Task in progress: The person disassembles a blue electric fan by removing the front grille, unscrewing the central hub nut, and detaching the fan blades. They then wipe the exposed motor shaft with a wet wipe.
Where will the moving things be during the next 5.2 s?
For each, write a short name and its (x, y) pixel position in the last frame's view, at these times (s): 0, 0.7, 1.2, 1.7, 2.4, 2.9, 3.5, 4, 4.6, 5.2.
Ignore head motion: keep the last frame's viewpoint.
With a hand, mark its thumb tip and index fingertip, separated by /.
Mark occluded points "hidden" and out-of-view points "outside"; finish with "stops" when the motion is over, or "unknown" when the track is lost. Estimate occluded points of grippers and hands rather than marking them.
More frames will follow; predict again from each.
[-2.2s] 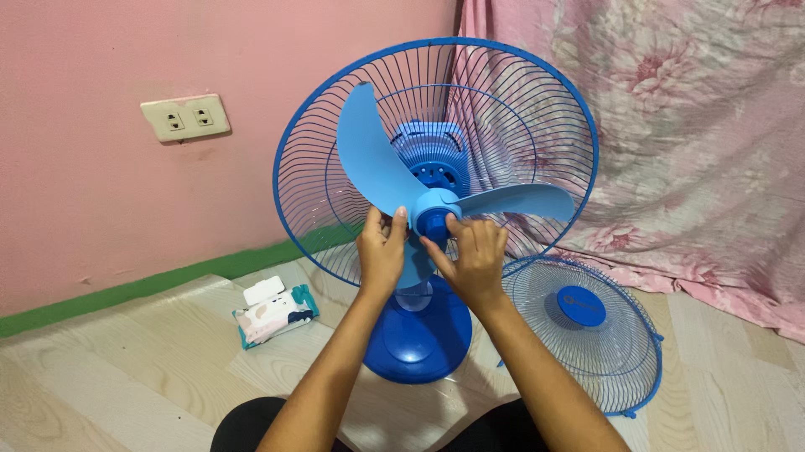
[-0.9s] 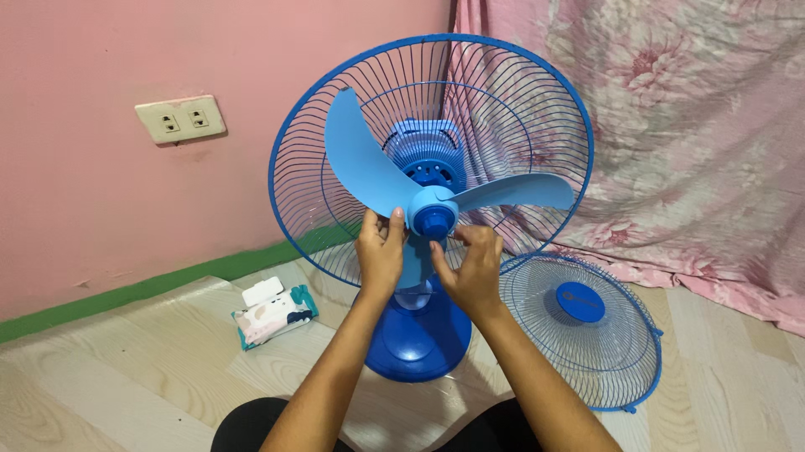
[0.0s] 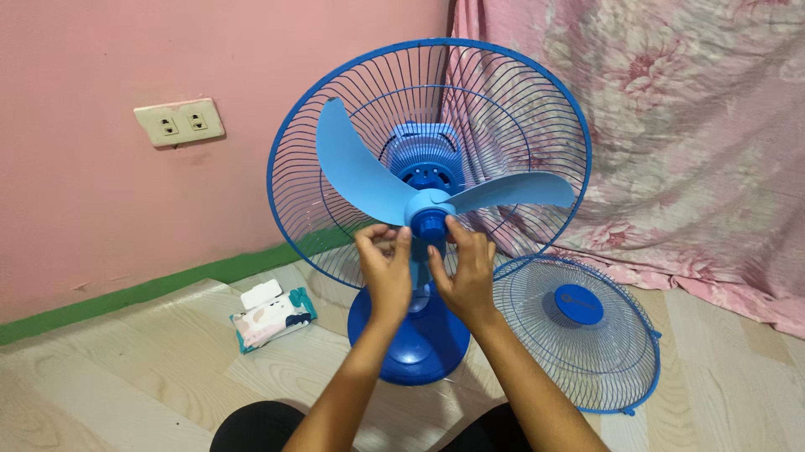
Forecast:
left hand: (406, 231)/(390, 228) (415, 236)/(405, 227) (424, 240)/(416, 224) (426, 240)/(417, 227) (420, 239)/(416, 230) (427, 239)/(419, 225) (425, 239)/(411, 222) (426, 240)/(416, 221) stops
right hand: (431, 251)/(450, 221) (432, 249)/(449, 224) (427, 258)/(446, 224) (444, 236)/(445, 218) (443, 238)/(446, 224) (444, 240)/(455, 225) (444, 238)/(453, 227) (438, 241)/(447, 232) stops

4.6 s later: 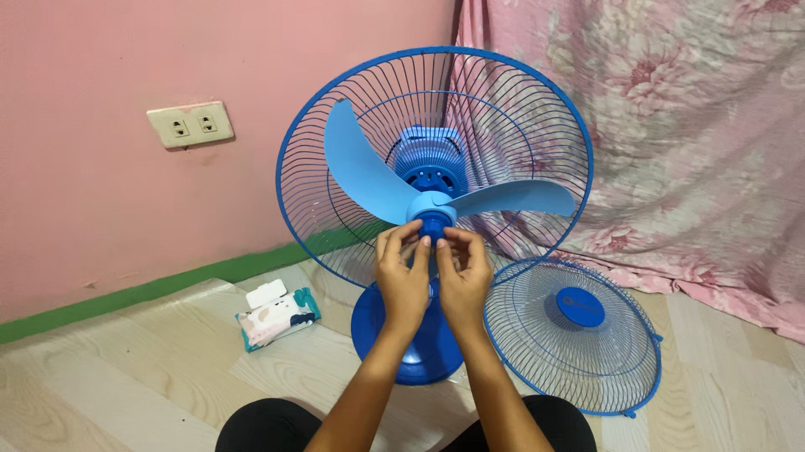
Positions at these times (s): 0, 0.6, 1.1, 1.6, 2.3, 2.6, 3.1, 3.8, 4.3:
dark blue hub nut: (433, 226) (434, 226) (435, 226) (435, 226) (436, 227) (440, 230) (499, 268) (560, 310) (560, 316)
left hand: (426, 240)/(420, 223) (429, 240)/(424, 224) (428, 242)/(423, 227) (430, 243)/(422, 227) (430, 243)/(425, 227) (436, 245)/(433, 232) (493, 279)/(489, 269) (552, 315)/(551, 303) (552, 320)/(554, 307)
right hand: (440, 242)/(447, 232) (438, 244)/(446, 232) (440, 240)/(449, 229) (443, 243)/(455, 234) (442, 246)/(449, 237) (449, 249)/(456, 240) (507, 282)/(515, 275) (569, 317)/(576, 314) (571, 313)/(574, 311)

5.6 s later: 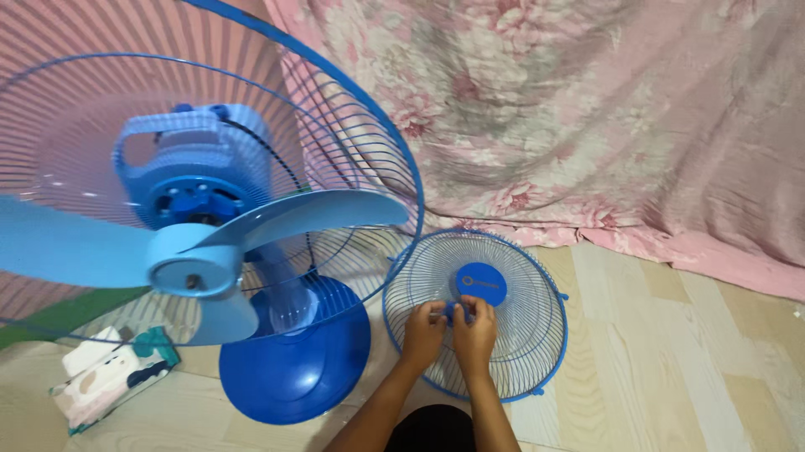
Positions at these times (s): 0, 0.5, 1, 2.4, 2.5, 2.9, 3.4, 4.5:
dark blue hub nut: (453, 313) (432, 355) (404, 410) (404, 410) (404, 410) (404, 410) (404, 410) (389, 373)
left hand: (443, 318)/(442, 306) (404, 329)/(404, 317) (343, 343)/(342, 330) (355, 351)/(353, 338) (364, 350)/(363, 338) (379, 355)/(378, 347) (399, 381)/(395, 368) (378, 368)/(379, 354)
right hand: (458, 306)/(465, 299) (420, 316)/(422, 309) (365, 336)/(365, 328) (381, 345)/(383, 337) (390, 343)/(392, 336) (399, 340)/(401, 338) (404, 375)/(406, 365) (400, 359)/(389, 349)

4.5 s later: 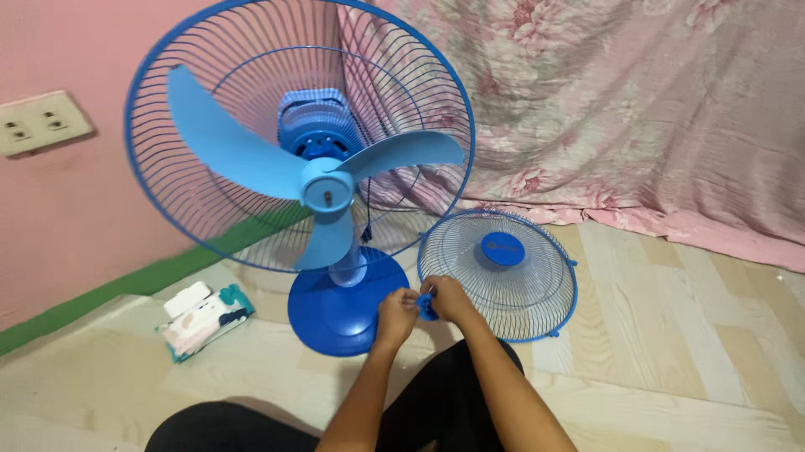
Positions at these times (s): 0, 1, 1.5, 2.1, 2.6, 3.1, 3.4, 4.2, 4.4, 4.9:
dark blue hub nut: (426, 306) (418, 288) (415, 280) (425, 278) (448, 264) (480, 267) (486, 274) (492, 272) (492, 270) (496, 266)
left hand: (415, 308)/(416, 297) (404, 286)/(401, 271) (403, 280)/(401, 271) (415, 279)/(413, 273) (439, 269)/(436, 268) (476, 277)/(470, 263) (477, 288)/(474, 273) (488, 299)/(486, 286) (486, 293)/(483, 280) (480, 279)/(477, 269)
right hand: (433, 299)/(424, 292) (428, 281)/(422, 267) (426, 275)/(422, 259) (436, 277)/(434, 266) (454, 268)/(459, 264) (484, 270)/(488, 255) (487, 278)/(490, 260) (495, 280)/(496, 266) stops

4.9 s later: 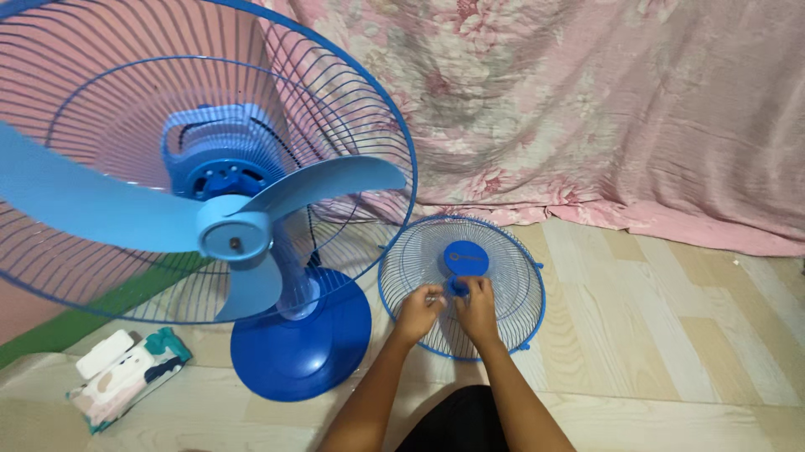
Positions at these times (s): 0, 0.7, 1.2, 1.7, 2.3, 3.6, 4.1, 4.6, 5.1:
light blue three-blade fan propeller: (234, 231) (234, 231) (234, 231) (234, 231) (223, 244) stops
left hand: (443, 301)/(439, 289) (398, 288)/(398, 276) (329, 284)/(329, 268) (238, 280)/(233, 264) (243, 256)/(225, 236) (240, 255)/(221, 232) (238, 255)/(218, 233) (246, 253)/(225, 239) (236, 254)/(217, 236)
right hand: (457, 299)/(461, 279) (409, 285)/(411, 269) (344, 280)/(340, 263) (269, 285)/(268, 263) (250, 255)/(289, 221) (257, 246)/(274, 219) (256, 243)/(274, 218) (259, 243)/(275, 218) (251, 248)/(270, 219)

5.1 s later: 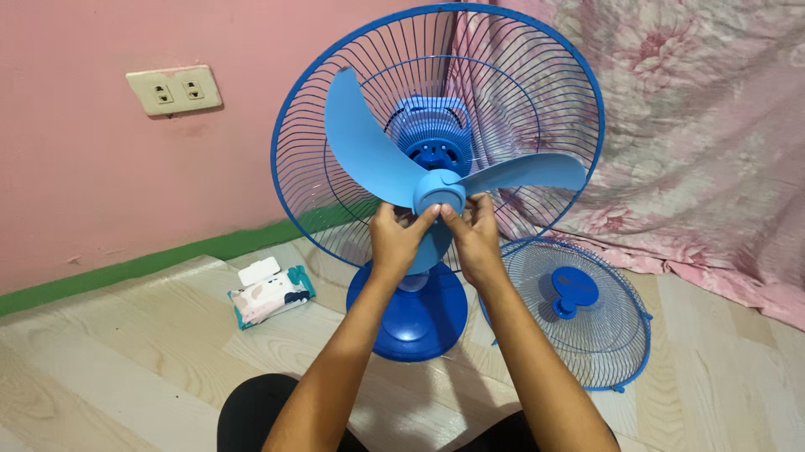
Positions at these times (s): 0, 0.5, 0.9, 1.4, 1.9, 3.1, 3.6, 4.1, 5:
light blue three-blade fan propeller: (439, 195) (441, 198) (439, 197) (439, 197) (444, 198) (444, 206) (444, 221) (452, 218) (574, 281)
left hand: (435, 207)/(418, 192) (441, 209)/(413, 194) (439, 209)/(416, 196) (441, 208)/(420, 194) (429, 213)/(422, 199) (434, 180)/(444, 188) (436, 178)/(443, 185) (422, 193)/(431, 199) (549, 300)/(547, 282)
right hand: (444, 206)/(456, 189) (446, 206)/(456, 193) (447, 207)/(458, 195) (446, 207)/(456, 195) (449, 208)/(462, 191) (453, 213)/(461, 199) (452, 230)/(460, 213) (463, 227)/(472, 213) (586, 292)/(597, 282)

